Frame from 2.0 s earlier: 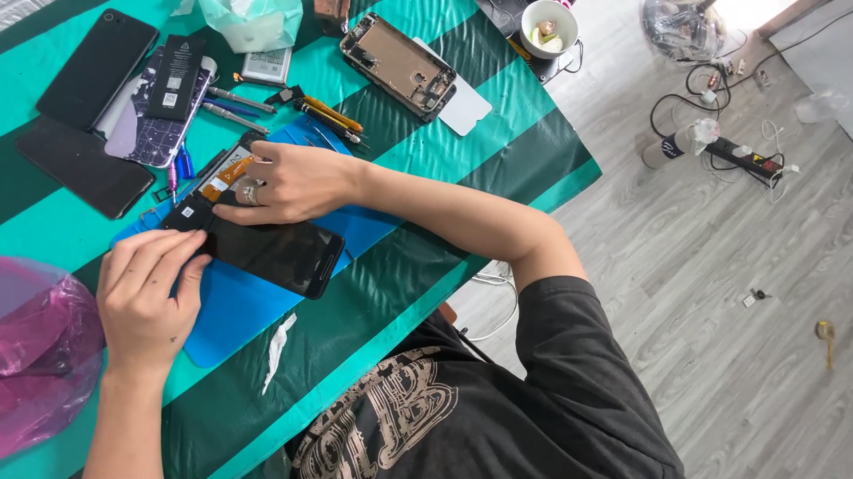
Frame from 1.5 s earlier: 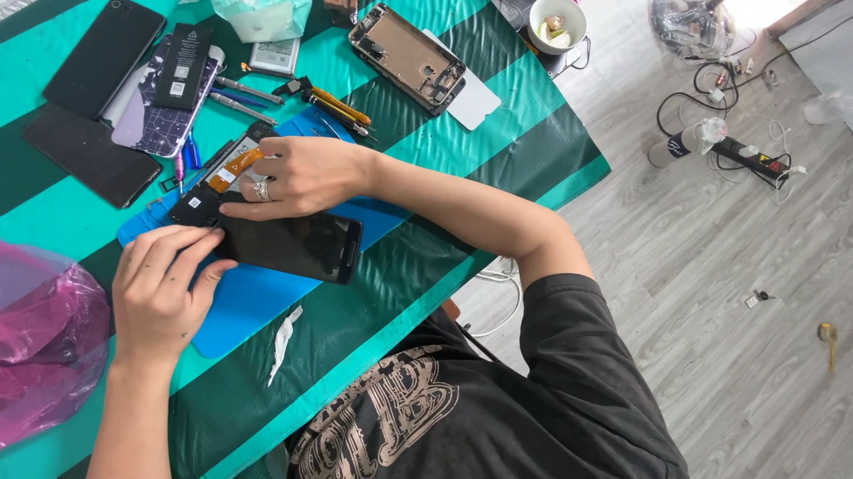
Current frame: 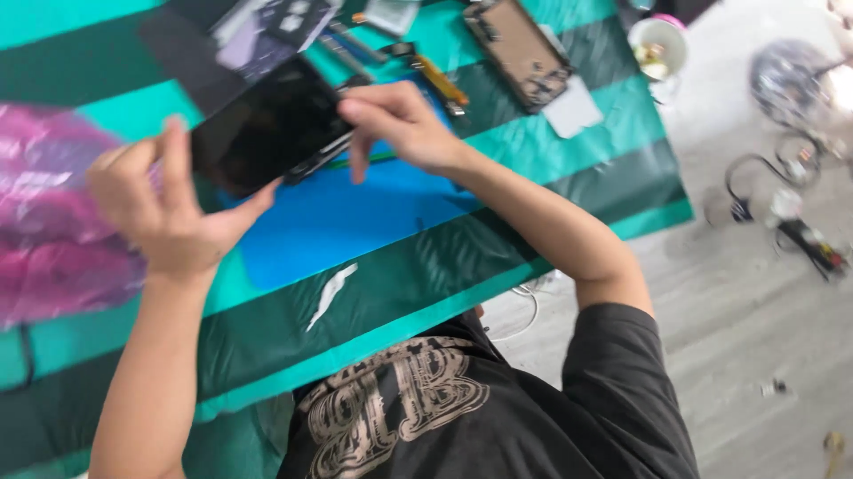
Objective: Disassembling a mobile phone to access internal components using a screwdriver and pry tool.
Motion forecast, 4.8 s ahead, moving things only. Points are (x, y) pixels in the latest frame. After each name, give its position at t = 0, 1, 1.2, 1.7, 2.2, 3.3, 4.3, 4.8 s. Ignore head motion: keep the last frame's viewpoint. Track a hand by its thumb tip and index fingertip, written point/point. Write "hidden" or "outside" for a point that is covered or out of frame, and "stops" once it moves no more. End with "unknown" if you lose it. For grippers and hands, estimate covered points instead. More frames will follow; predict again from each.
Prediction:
black phone screen panel: (268, 130) (278, 127) (277, 125) (275, 131) (278, 137) (274, 133) (95, 125) (125, 121)
opened phone with exposed battery and orange flex cable: (320, 158) (320, 158) (320, 158) (320, 158) (320, 158) (320, 158) (320, 158) (290, 143)
left hand: (281, 176)/(172, 122) (274, 165)/(199, 121) (274, 165)/(195, 119) (274, 166)/(203, 120) (267, 162)/(200, 120) (271, 168)/(206, 124) (205, 133)/(177, 117) (305, 183)/(255, 130)
right hand: (343, 108)/(372, 135) (337, 119)/(316, 128) (344, 115)/(313, 113) (344, 138)/(325, 116) (344, 163)/(317, 127) (343, 126)/(320, 116) (351, 157)/(355, 148) (348, 135)/(330, 101)

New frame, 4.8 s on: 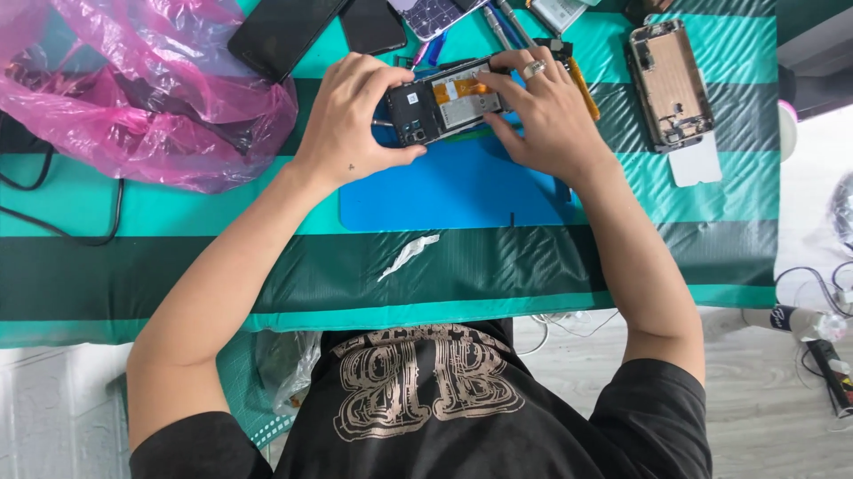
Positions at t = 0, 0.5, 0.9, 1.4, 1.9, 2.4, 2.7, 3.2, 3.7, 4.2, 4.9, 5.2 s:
opened phone with exposed battery and orange flex cable: (450, 102) (452, 114) (455, 108) (449, 111) (446, 110) (455, 112) (461, 116) (443, 124) (443, 122) (448, 122) (439, 118) (437, 117)
left hand: (424, 145)/(406, 79) (429, 144)/(420, 123) (422, 134)/(422, 123) (413, 124)/(440, 110) (414, 125)/(434, 99) (427, 148)/(440, 105) (433, 139)/(439, 109) (439, 125)/(433, 121) (438, 125)/(430, 121) (430, 122)/(423, 117) (431, 149)/(414, 88) (430, 150)/(413, 89)
right hand: (482, 113)/(481, 75) (465, 122)/(488, 96) (472, 103)/(484, 106) (470, 110)/(477, 114) (459, 102)/(476, 100) (466, 101)/(476, 102) (463, 107)/(474, 112) (446, 124)/(459, 122) (445, 128)/(458, 122) (480, 124)/(490, 113) (488, 140)/(480, 96) (483, 140)/(482, 108)

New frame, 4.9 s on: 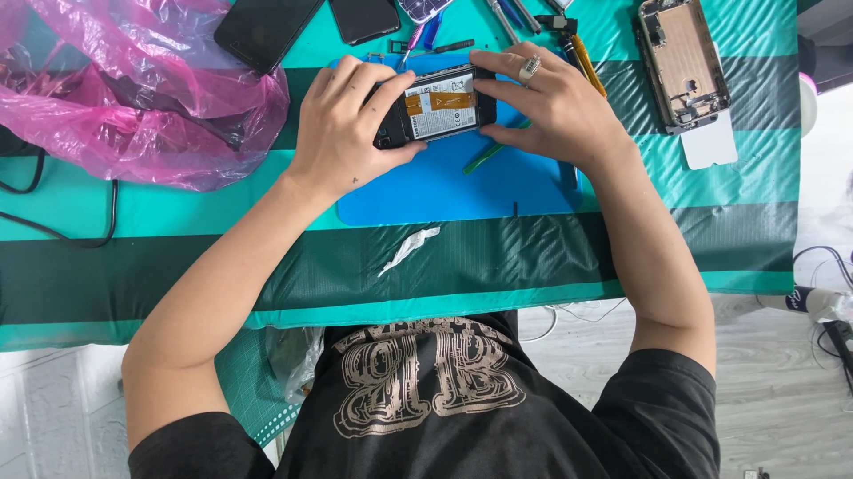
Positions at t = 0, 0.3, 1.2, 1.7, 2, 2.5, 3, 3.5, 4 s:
opened phone with exposed battery and orange flex cable: (433, 106) (432, 105) (438, 106) (431, 105) (426, 103) (415, 117) (400, 69) (382, 67) (366, 59)
green plastic pry tool: (485, 154) (485, 154) (485, 154) (485, 154) (479, 152) (484, 96) (505, 78) (440, 115) (365, 122)
left hand: (428, 139)/(407, 74) (427, 140)/(406, 76) (428, 142)/(410, 84) (424, 139)/(406, 74) (409, 142)/(403, 67) (406, 131)/(397, 88) (410, 130)/(382, 84) (408, 127)/(372, 75) (395, 103)/(339, 37)
right hand: (488, 127)/(477, 81) (483, 126)/(480, 93) (475, 123)/(483, 95) (477, 127)/(495, 91) (495, 174)/(487, 148) (503, 106)/(510, 84) (571, 74)/(589, 54) (516, 118)/(511, 135) (444, 164)/(437, 158)

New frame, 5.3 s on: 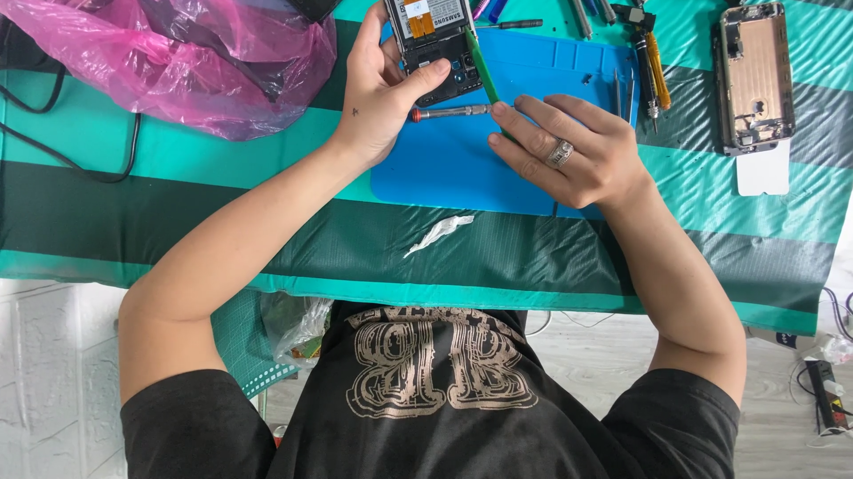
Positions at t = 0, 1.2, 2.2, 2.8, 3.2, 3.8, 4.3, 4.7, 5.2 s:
opened phone with exposed battery and orange flex cable: (432, 29) (440, 29) (441, 32) (439, 30) (453, 36) (452, 37) (451, 34) (453, 35) (433, 48)
green plastic pry tool: (488, 85) (503, 75) (498, 79) (497, 78) (519, 57) (547, 72) (547, 82) (521, 106) (563, 78)
left hand: (447, 64)/(417, 1) (449, 67)/(428, 9) (449, 68)/outside (447, 64)/outside (457, 73)/(448, 4) (438, 78)/outside (443, 78)/outside (459, 95)/outside (443, 60)/(425, 0)
right hand: (506, 147)/(492, 137) (508, 132)/(498, 126) (513, 137)/(512, 135) (514, 139)/(510, 139) (522, 111)/(521, 112) (556, 160)/(549, 139) (559, 162)/(565, 148) (544, 170)/(544, 161) (583, 129)/(584, 129)

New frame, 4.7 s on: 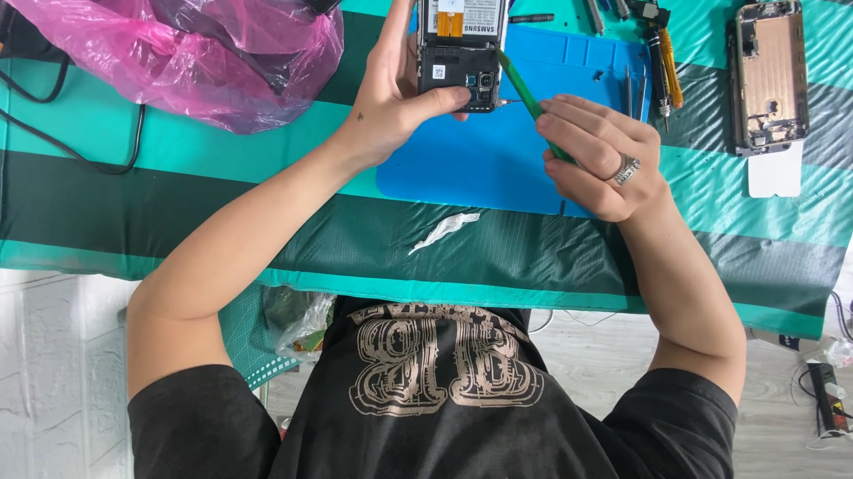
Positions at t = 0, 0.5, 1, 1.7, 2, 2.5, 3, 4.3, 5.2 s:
opened phone with exposed battery and orange flex cable: (461, 29) (441, 43) (448, 47) (469, 38) (468, 35) (464, 30) (467, 41) (472, 38) (526, 60)
green plastic pry tool: (530, 104) (574, 75) (574, 78) (533, 101) (544, 86) (584, 52) (559, 65) (575, 69) (572, 95)
left hand: (466, 91)/outside (451, 56)/outside (460, 67)/outside (486, 120)/outside (482, 112)/outside (479, 101)/outside (481, 105)/(437, 5) (485, 112)/outside (494, 139)/(483, 45)
right hand: (552, 169)/(553, 160) (593, 128)/(594, 129) (595, 125)/(596, 126) (555, 154)/(557, 147) (589, 111)/(581, 128) (604, 47)/(624, 52) (572, 67)/(572, 59) (575, 72)/(585, 60) (575, 98)/(581, 87)

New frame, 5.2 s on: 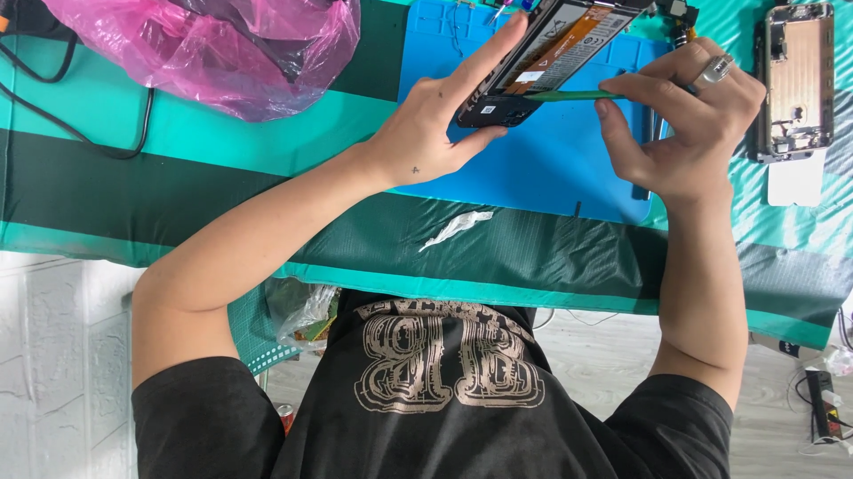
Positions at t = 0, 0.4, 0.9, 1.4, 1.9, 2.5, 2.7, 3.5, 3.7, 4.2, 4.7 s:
opened phone with exposed battery and orange flex cable: (553, 56) (525, 39) (509, 16) (495, 14) (501, 12) (519, 19) (522, 21) (485, 12) (470, 14) (440, 19) (442, 19)
green plastic pry tool: (597, 94) (613, 83) (605, 67) (615, 75) (624, 66) (578, 88) (578, 89) (573, 82) (568, 93) (556, 90) (554, 64)
left hand: (513, 137)/(512, 39) (515, 121)/(489, 9) (508, 104)/(485, 7) (503, 97)/outside (473, 63)/outside (485, 85)/outside (480, 86)/(506, 1) (483, 87)/outside (485, 95)/outside (484, 99)/outside (494, 105)/outside
right hand: (601, 98)/(607, 87) (618, 85)/(626, 71) (600, 62)/(614, 58) (608, 74)/(627, 68) (628, 65)/(634, 62) (583, 93)/(581, 82) (582, 91)/(580, 78) (577, 90)/(584, 76) (566, 106)/(569, 86) (563, 99)/(559, 86) (571, 85)/(557, 74)

